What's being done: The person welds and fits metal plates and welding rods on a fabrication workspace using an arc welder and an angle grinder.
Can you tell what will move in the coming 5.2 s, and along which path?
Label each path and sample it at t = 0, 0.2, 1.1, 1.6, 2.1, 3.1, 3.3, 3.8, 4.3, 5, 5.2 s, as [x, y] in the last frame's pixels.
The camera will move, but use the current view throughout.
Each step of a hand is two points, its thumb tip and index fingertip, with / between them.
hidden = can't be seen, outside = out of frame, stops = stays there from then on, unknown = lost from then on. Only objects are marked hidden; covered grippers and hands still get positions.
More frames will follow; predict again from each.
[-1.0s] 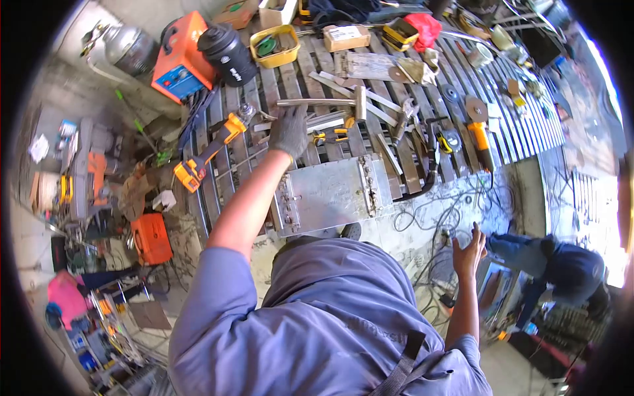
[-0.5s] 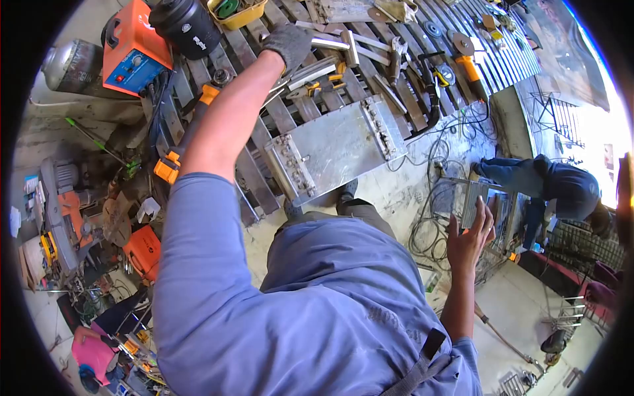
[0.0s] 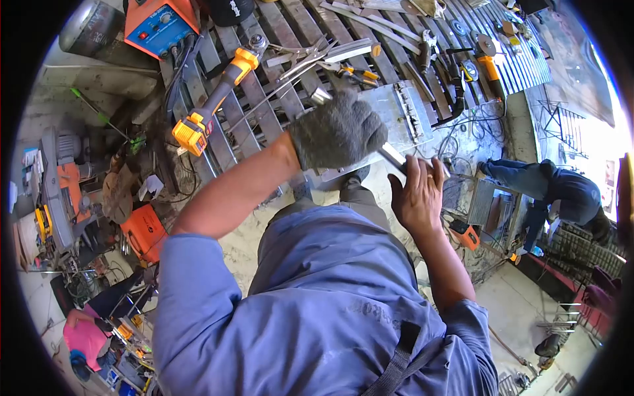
T-shaped steel hammer: [386, 150] [370, 172] [365, 178] [376, 176] [381, 195] [375, 189] [377, 166] [381, 127] [388, 20] [392, 25] [392, 25]
left hand: [368, 140]/[371, 131] [339, 147]/[347, 124] [324, 159]/[333, 123] [325, 159]/[332, 125] [329, 163]/[338, 142] [330, 161]/[339, 142] [329, 161]/[337, 143] [329, 165]/[335, 140] [284, 152]/[275, 138] [251, 112]/[248, 105] [249, 111]/[248, 106]
right hand: [394, 174]/[408, 157] [383, 198]/[392, 197] [378, 208]/[384, 202] [385, 206]/[391, 208] [391, 219]/[396, 219] [386, 215]/[392, 218] [390, 193]/[395, 195] [389, 155]/[397, 152] [401, 42]/[399, 32] [424, 89]/[420, 73] [431, 161]/[427, 144]

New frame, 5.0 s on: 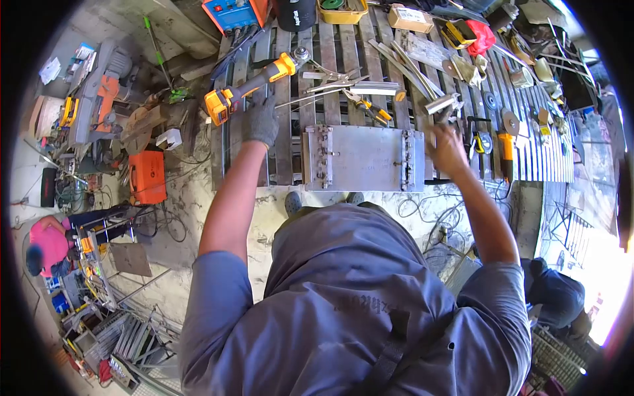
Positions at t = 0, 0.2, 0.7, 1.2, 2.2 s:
thin metal rod: [305, 98] [305, 98] [338, 147] [366, 191] [374, 139]
left hand: [272, 108]/[273, 101] [273, 108]/[275, 104] [276, 133]/[285, 129] [299, 180]/[297, 150] [308, 181]/[314, 148]
right hand: [427, 142]/[429, 127] [409, 209]/[412, 193] [387, 229]/[395, 212] [398, 212]/[397, 208] [388, 143]/[382, 137]

